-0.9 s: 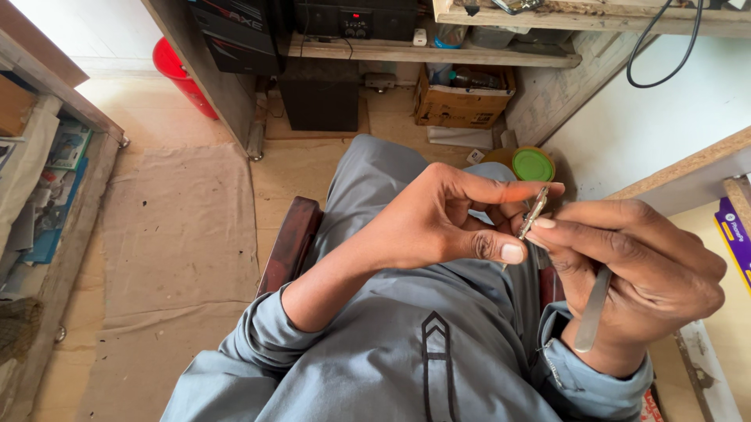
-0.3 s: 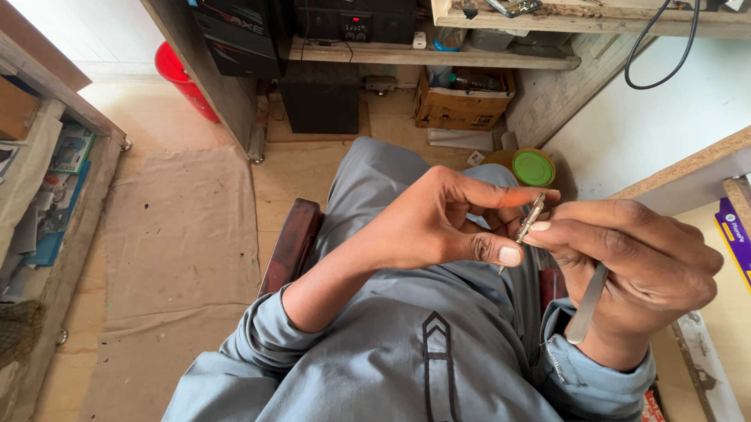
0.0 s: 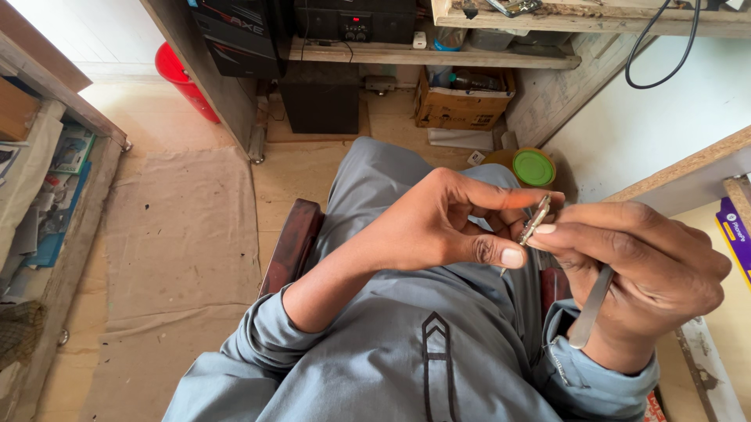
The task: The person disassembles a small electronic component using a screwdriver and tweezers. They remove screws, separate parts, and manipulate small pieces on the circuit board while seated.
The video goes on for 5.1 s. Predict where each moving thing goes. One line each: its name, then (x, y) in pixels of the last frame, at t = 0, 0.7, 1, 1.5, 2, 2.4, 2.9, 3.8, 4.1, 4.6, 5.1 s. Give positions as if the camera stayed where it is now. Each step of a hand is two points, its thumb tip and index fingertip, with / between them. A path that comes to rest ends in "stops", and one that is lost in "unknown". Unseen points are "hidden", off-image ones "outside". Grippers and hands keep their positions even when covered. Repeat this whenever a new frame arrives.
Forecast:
metal tweezers: (594, 301) (602, 302) (597, 301) (603, 302) (596, 301) (601, 292) (597, 293) (580, 295) (592, 285) (593, 272) (565, 288)
left hand: (517, 262)/(549, 202) (522, 272)/(552, 222) (520, 271)/(549, 225) (518, 265)/(547, 211) (518, 263)/(545, 207) (521, 269)/(550, 221) (521, 269)/(548, 221) (519, 252)/(546, 209) (515, 245)/(542, 198) (516, 248)/(541, 197) (518, 246)/(546, 204)
right hand: (538, 227)/(552, 219) (540, 241)/(559, 233) (539, 242)/(556, 232) (542, 224)/(560, 225) (538, 226)/(555, 223) (538, 235)/(555, 228) (535, 222)/(557, 225) (527, 216)/(550, 220) (534, 222)/(567, 195) (530, 205)/(547, 209) (536, 211)/(552, 208)

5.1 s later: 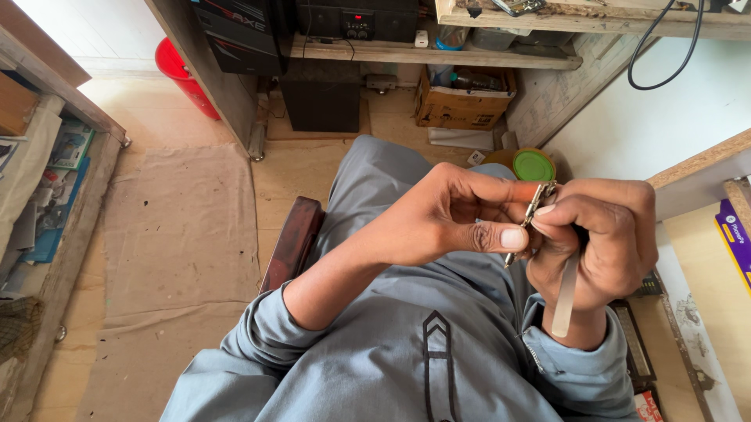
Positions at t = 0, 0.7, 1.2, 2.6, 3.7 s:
small green circuit board: (532, 213) (519, 211) (512, 219) (512, 230) (539, 241)
metal tweezers: (568, 287) (650, 302) (668, 271) (667, 279) (719, 277)
left hand: (520, 245)/(548, 203) (493, 207)/(542, 206) (480, 209)/(539, 211) (475, 213)/(539, 226) (515, 278)/(533, 222)
right hand: (539, 209)/(555, 207) (600, 244)/(603, 219) (594, 221)/(626, 229) (601, 206)/(613, 206) (674, 212)/(642, 206)

